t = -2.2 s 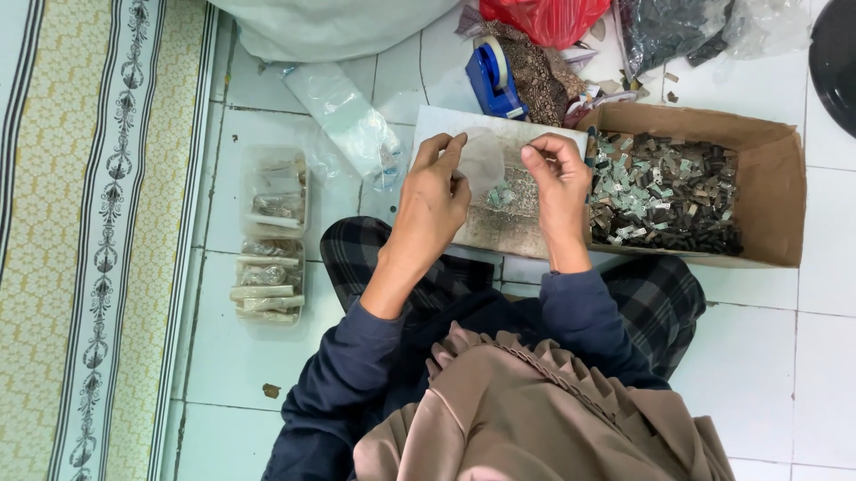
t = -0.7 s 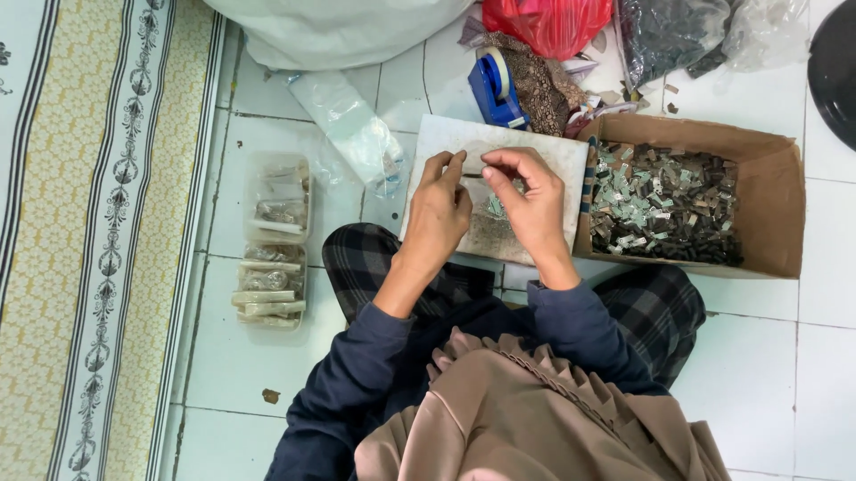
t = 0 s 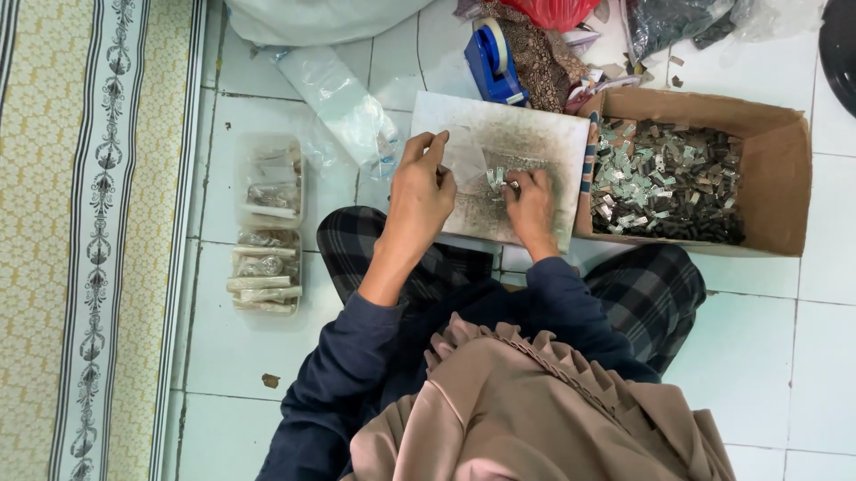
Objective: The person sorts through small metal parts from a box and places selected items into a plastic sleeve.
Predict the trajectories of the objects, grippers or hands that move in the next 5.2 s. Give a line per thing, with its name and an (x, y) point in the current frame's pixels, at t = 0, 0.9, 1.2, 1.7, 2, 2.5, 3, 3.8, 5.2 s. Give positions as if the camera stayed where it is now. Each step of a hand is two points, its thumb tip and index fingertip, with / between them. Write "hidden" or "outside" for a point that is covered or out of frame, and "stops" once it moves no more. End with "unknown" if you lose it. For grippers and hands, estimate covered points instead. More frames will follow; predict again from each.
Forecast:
clear plastic sleeve: (464, 158) (488, 152) (486, 141) (475, 148) (477, 154) (485, 156) (472, 154) (487, 151) (480, 163)
left hand: (441, 173)/(444, 133) (464, 175)/(466, 131) (459, 171)/(463, 116) (452, 171)/(452, 123) (454, 177)/(456, 130) (459, 180)/(461, 131) (447, 174)/(451, 130) (459, 178)/(464, 128) (455, 182)/(459, 138)
right hand: (505, 188)/(511, 179) (507, 153)/(512, 130) (519, 173)/(520, 160) (512, 198)/(521, 193) (513, 196)/(521, 194) (522, 142)/(527, 137) (500, 178)/(502, 162) (509, 161)/(518, 154) (508, 179)/(514, 175)

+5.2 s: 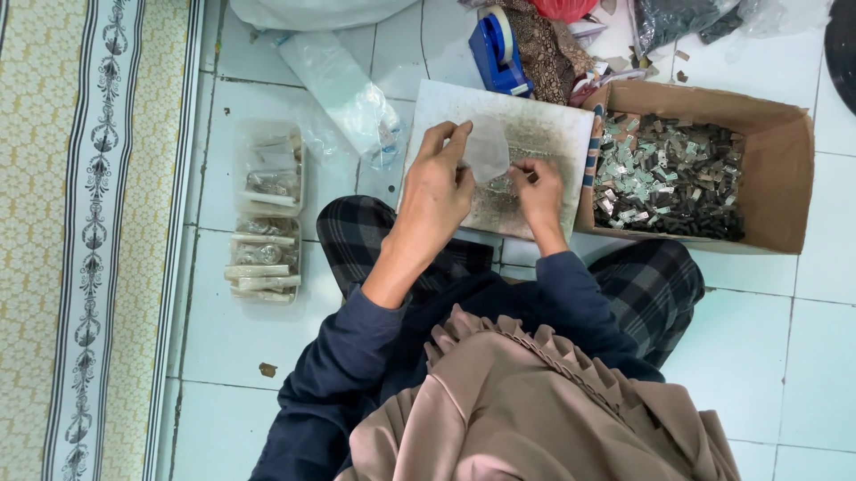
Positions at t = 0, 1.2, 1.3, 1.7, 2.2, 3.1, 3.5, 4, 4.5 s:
clear plastic sleeve: (487, 150) (480, 145) (488, 139) (495, 148) (491, 133) (498, 137) (498, 129) (480, 130) (488, 174)
small flat metal pieces: hidden (493, 173) (493, 173) (491, 172) (489, 172) (516, 122) (496, 126) (483, 106) (489, 134)
left hand: (461, 168)/(466, 124) (457, 160)/(461, 117) (463, 165)/(467, 115) (471, 171)/(475, 124) (468, 153)/(470, 103) (474, 153)/(473, 108) (478, 143)/(478, 94) (438, 137)/(437, 99) (457, 215)/(487, 185)
right hand: (511, 169)/(518, 166) (498, 191)/(505, 191) (504, 183)/(510, 181) (522, 136)/(520, 124) (491, 178)/(496, 170) (527, 127)/(525, 118) (479, 160)/(488, 113) (506, 121)/(496, 109) (497, 212)/(490, 202)

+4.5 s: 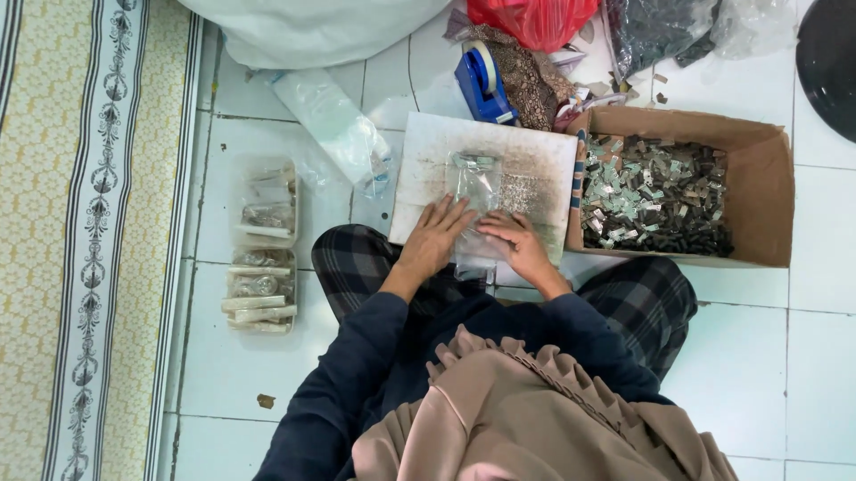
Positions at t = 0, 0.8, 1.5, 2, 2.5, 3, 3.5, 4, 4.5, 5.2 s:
left hand: (448, 240)/(476, 211) (457, 250)/(475, 232) (459, 251)/(470, 235) (460, 250)/(471, 237) (462, 245)/(471, 235) (448, 215)/(443, 190) (478, 237)/(479, 204) (459, 229)/(473, 210) (459, 226)/(476, 210) (450, 189)/(449, 185)
right hand: (486, 237)/(479, 228) (494, 199)/(476, 179) (489, 253)/(477, 237) (453, 271)/(450, 267) (491, 260)/(485, 244) (490, 212)/(503, 183) (485, 209)/(489, 187) (492, 212)/(494, 189) (485, 221)/(483, 215) (487, 193)/(493, 191)

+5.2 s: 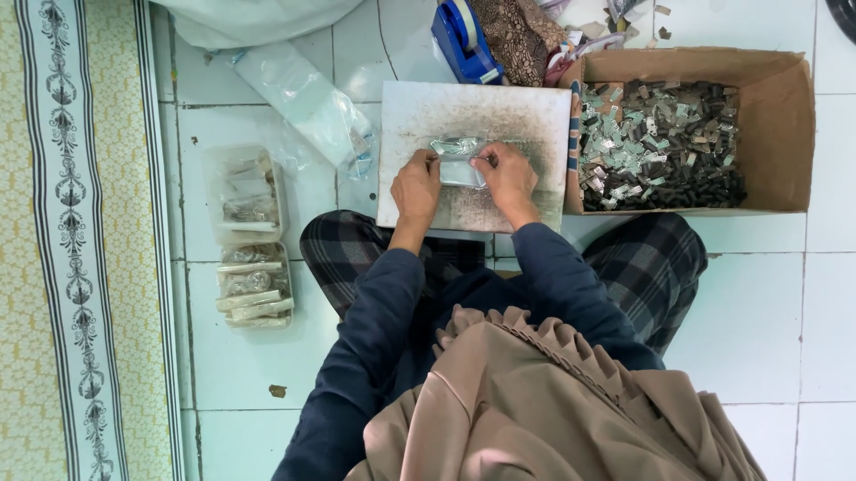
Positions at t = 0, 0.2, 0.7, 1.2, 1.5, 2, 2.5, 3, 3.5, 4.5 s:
clear plastic sleeve: (459, 162) (460, 161) (459, 160) (462, 159) (462, 156) (459, 155) (461, 149) (460, 142) stops
small flat metal pieces: (459, 146) (460, 145) (456, 146) (460, 145) (460, 144) (458, 145) (461, 142) (461, 133) stops
left hand: (434, 162)/(433, 158) (433, 163)/(441, 153) (448, 185)/(449, 173) (450, 180)/(446, 169) (445, 167)/(439, 168) (431, 169)/(443, 163) (446, 163)/(437, 160) (440, 149)/(444, 146) (431, 141)/(442, 141) (434, 144)/(441, 142)
right hand: (474, 163)/(481, 159) (476, 162)/(485, 155) (475, 163)/(479, 162) (480, 174)/(484, 173) (480, 162)/(488, 165) (480, 165)/(480, 161) (479, 164)/(486, 158) (483, 150)/(493, 143) (495, 58)/(498, 57) (502, 82)/(504, 86)

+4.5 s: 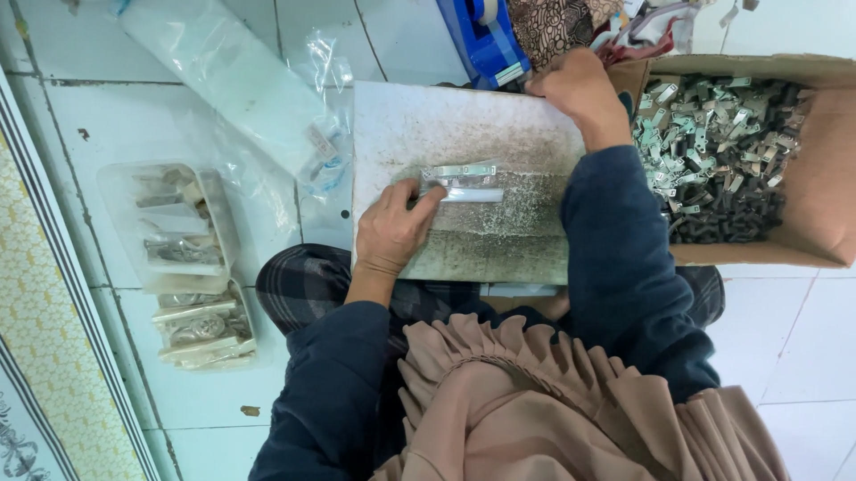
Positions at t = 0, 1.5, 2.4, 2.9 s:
clear plastic sleeve: (463, 183) (459, 192) (361, 237) (166, 278)
small flat metal pieces: (463, 171) (456, 182) (361, 228) hidden
left hand: (431, 192)/(441, 189) (434, 202)/(435, 192) (335, 230)/(322, 206) (125, 292)/(98, 287)
right hand: (527, 86)/(529, 87) (473, 184)/(510, 157) (378, 222)/(382, 212) (205, 281)/(188, 258)

